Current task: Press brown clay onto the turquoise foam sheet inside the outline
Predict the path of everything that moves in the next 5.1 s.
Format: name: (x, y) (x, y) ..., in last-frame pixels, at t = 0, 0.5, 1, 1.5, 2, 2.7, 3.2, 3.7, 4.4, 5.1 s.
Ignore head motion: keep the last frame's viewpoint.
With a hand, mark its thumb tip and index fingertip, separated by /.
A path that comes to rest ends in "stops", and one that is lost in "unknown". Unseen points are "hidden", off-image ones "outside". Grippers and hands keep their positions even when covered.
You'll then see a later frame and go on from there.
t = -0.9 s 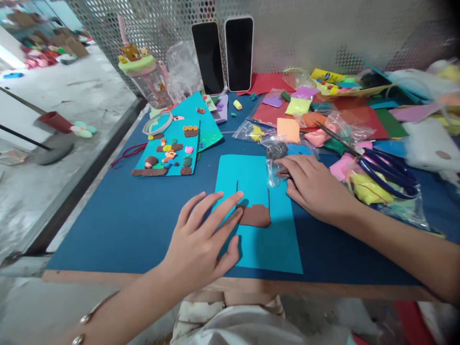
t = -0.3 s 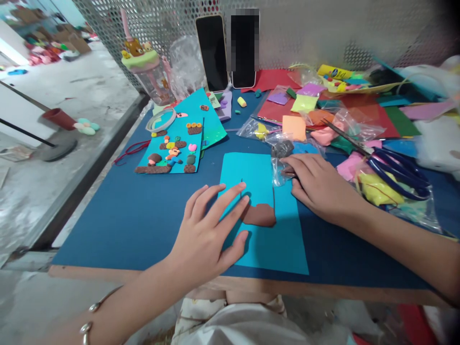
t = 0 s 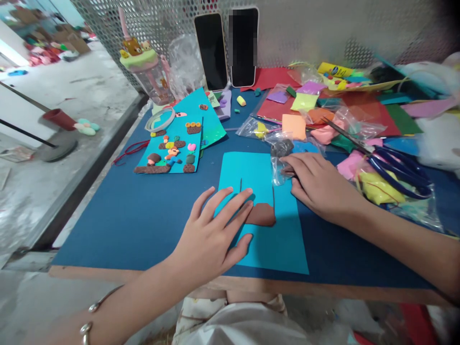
turquoise foam sheet with drawn outline: (262, 206) (263, 206) (263, 206) (263, 206) (263, 206) (262, 207) (262, 207) (263, 207) (253, 202) (254, 201)
left hand: (249, 231)/(256, 208) (248, 235)/(252, 212) (246, 231)/(248, 208) (244, 230)/(245, 209) (244, 231)/(249, 209) (251, 233)/(257, 207) (252, 239)/(254, 212) (260, 249)/(259, 207) (259, 245)/(254, 199) (259, 239)/(250, 200)

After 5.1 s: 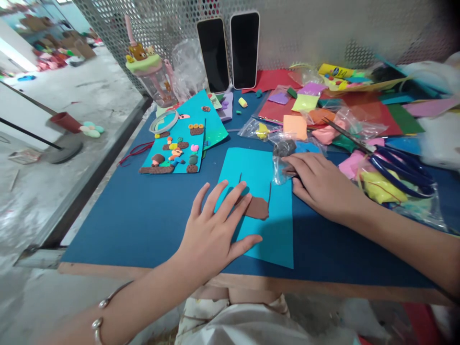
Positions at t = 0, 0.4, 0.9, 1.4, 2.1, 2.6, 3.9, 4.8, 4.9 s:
turquoise foam sheet with drawn outline: (256, 200) (254, 199) (253, 199) (252, 198) (251, 196) (249, 196) stops
flattened brown clay piece: (255, 208) (254, 208) (251, 206) (250, 205) (249, 203) (247, 202) stops
left hand: (261, 237)/(252, 199) (267, 244)/(260, 200) (261, 233)/(256, 201) (252, 223)/(253, 195) (243, 218)/(243, 194) (248, 220)/(243, 187) (257, 227)/(258, 198) (256, 224)/(253, 186) (255, 224)/(255, 192)

